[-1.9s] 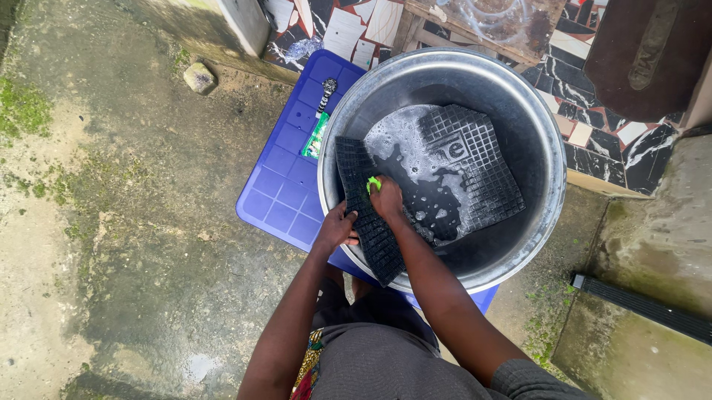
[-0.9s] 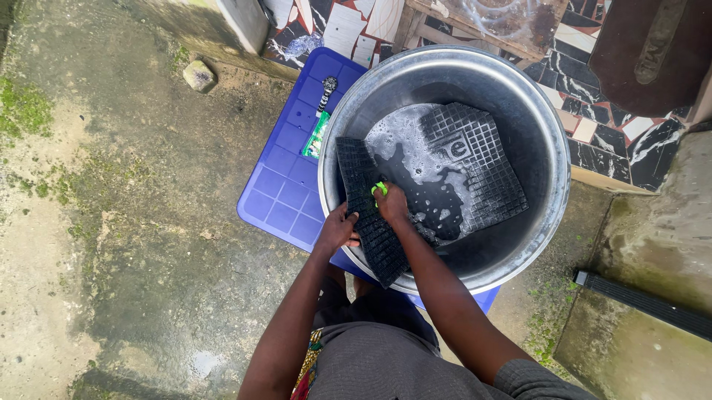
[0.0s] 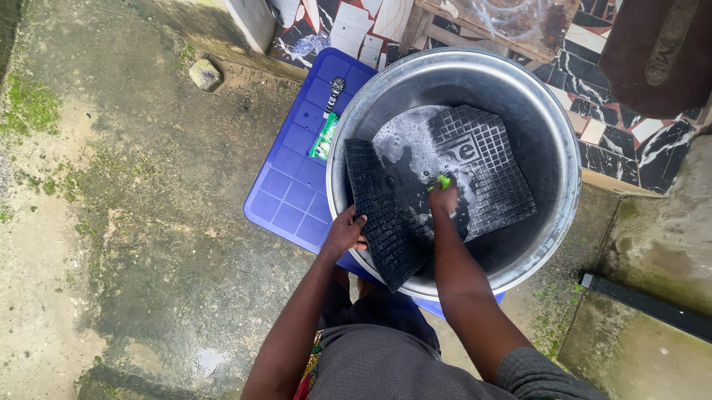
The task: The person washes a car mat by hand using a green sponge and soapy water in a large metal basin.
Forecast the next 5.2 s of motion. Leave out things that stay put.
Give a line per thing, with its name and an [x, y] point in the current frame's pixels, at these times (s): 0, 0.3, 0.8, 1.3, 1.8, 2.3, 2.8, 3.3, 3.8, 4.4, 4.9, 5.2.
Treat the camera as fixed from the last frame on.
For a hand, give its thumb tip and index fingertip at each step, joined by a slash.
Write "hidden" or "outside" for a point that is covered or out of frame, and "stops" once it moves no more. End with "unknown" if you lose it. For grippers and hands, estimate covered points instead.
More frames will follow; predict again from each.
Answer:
green sponge: [442, 182] [395, 173] [386, 187] [384, 187] [382, 169] [362, 174] [367, 176] [409, 171] [379, 170] [376, 187] [394, 197] [444, 189]
right hand: [441, 174]/[452, 173] [393, 170]/[396, 167] [386, 187]/[384, 181] [385, 188]/[384, 183] [383, 172]/[385, 162] [363, 175]/[363, 169] [373, 175]/[371, 167] [410, 170]/[415, 166] [374, 168]/[380, 168] [372, 189]/[377, 187] [401, 184]/[399, 201] [446, 181]/[456, 184]

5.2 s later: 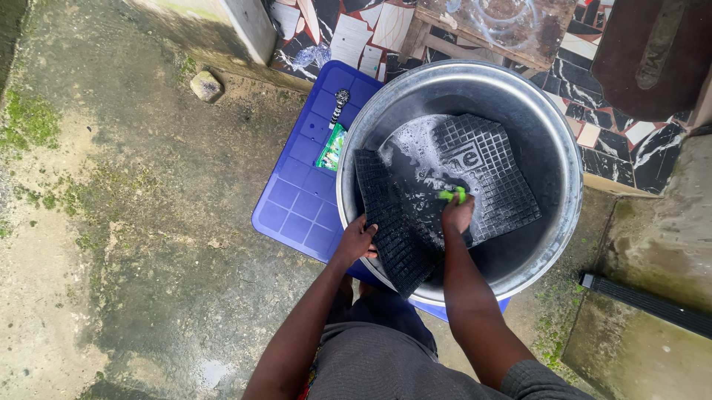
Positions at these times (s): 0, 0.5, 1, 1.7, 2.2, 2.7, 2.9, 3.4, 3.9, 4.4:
green sponge: [454, 196] [404, 201] [372, 215] [395, 209] [432, 185] [421, 198] [417, 210] [388, 221] [382, 213] [396, 245]
right hand: [456, 188]/[465, 191] [410, 184]/[407, 193] [367, 202]/[371, 214] [405, 198]/[408, 206] [428, 168]/[431, 168] [427, 223]/[419, 194] [426, 209]/[415, 197] [397, 207]/[390, 208] [380, 205]/[382, 207] [388, 239]/[394, 248]

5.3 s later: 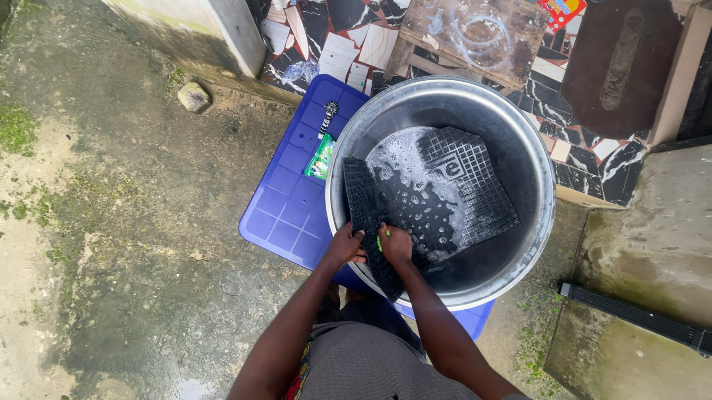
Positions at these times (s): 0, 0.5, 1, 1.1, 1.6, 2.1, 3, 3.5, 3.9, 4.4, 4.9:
green sponge: [383, 237] [416, 229] [413, 209] [401, 203] [373, 222] [424, 208] [366, 212] [353, 198] [340, 182] [354, 213] [351, 207]
left hand: [363, 232]/[364, 226] [361, 232]/[361, 223] [363, 232]/[362, 224] [362, 233]/[362, 224] [362, 233]/[363, 227] [364, 233]/[364, 225] [363, 234]/[348, 209] [361, 233]/[358, 215] stops
right hand: [380, 224]/[381, 234] [419, 212]/[423, 224] [410, 209]/[418, 201] [397, 203]/[403, 198] [371, 208]/[374, 221] [420, 201]/[431, 203] [362, 211]/[364, 208] [349, 200]/[354, 193] [343, 186]/[344, 177] [356, 219]/[352, 211] [351, 210]/[351, 202]

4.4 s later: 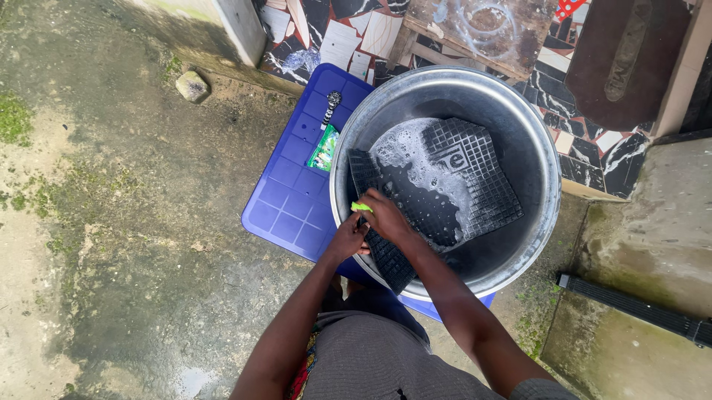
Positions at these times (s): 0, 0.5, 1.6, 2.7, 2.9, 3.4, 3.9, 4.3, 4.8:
black rubber car mat: [382, 221] [378, 222] [380, 221] [389, 219] [388, 220] [392, 224] [395, 227] [392, 232] [388, 231]
green sponge: [360, 207] [358, 200] [351, 181] [370, 231] [373, 236] [378, 253] [390, 283] [375, 267] [375, 265]
left hand: [367, 226]/[364, 210] [365, 226]/[364, 209] [369, 224]/[362, 207] [361, 216]/[370, 226] [366, 216]/[370, 227] [364, 213]/[367, 225] [366, 218]/[370, 229] [362, 218]/[366, 229] [362, 213]/[365, 223]
right hand: [362, 213]/[359, 205] [357, 204]/[358, 196] [351, 185]/[350, 178] [366, 236]/[366, 225] [369, 239]/[366, 229] [377, 259]/[381, 246] [389, 290]/[390, 280] [374, 274]/[376, 262] [371, 276]/[380, 257]

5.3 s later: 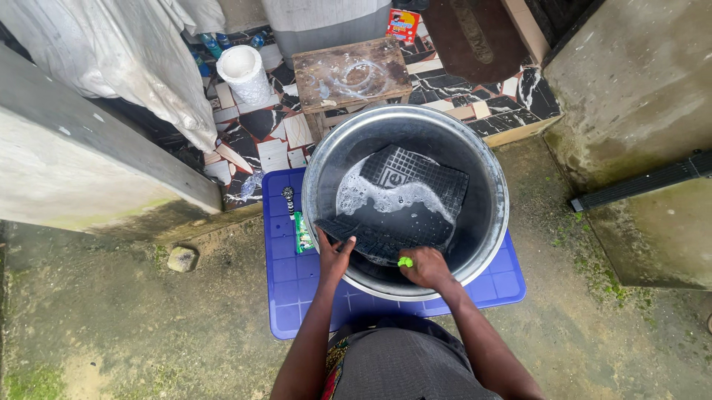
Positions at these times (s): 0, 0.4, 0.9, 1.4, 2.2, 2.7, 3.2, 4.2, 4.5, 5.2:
black rubber car mat: [380, 241] [398, 235] [416, 222] [403, 226] [410, 230] [413, 228] [415, 226] [421, 230] [418, 231] [408, 235]
green sponge: [405, 262] [443, 232] [439, 175] [415, 177] [373, 248] [384, 233] [386, 234] [399, 217] [387, 232] [412, 219]
left hand: [354, 238]/[314, 223] [363, 245]/[348, 230] [383, 237]/[381, 231] [376, 242]/[367, 235] [385, 254]/[371, 224] [384, 261]/[371, 226] [384, 265]/[375, 235] [392, 267]/[386, 241] [384, 261]/[386, 242] [373, 248]/[380, 243]
right hand: [403, 268]/[400, 259] [441, 241]/[436, 234] [442, 186]/[432, 182] [414, 184]/[407, 172] [369, 240]/[378, 240] [377, 221]/[385, 229] [377, 225]/[383, 229] [392, 210]/[397, 213] [379, 226]/[387, 230] [406, 216]/[411, 218]

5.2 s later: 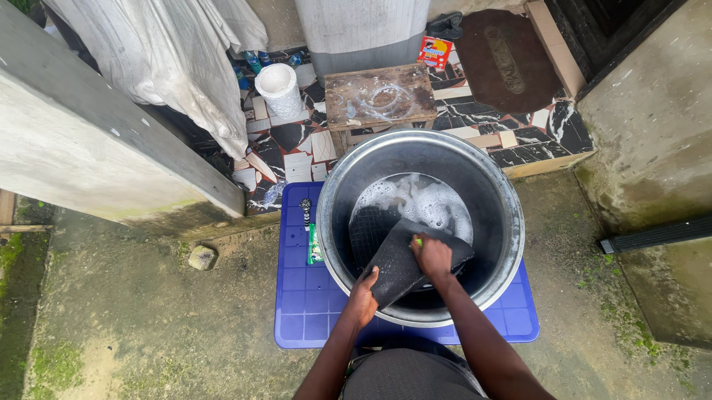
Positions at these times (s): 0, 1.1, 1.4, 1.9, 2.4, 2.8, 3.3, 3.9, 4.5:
black rubber car mat: [412, 258] [409, 263] [407, 264] [406, 260] [408, 261] [408, 262] [406, 263] [400, 266] [394, 263]
green sponge: [418, 242] [398, 264] [407, 263] [354, 283] [369, 293] [388, 289] [378, 274] [390, 263] [346, 290]
left hand: [375, 267]/[383, 263] [358, 264]/[367, 255] [356, 265]/[368, 259] [329, 262]/[366, 261] [354, 261]/[368, 259] [351, 262]/[363, 257] [350, 263]/[367, 259] [347, 265]/[375, 269] [331, 263]/[365, 270]
right hand: [413, 238]/[419, 241] [393, 258]/[401, 262] [403, 257]/[410, 262] [344, 279]/[355, 281] [361, 291]/[371, 294] [384, 281]/[393, 286] [373, 270]/[380, 272] [388, 254]/[396, 257] [337, 280]/[346, 285]

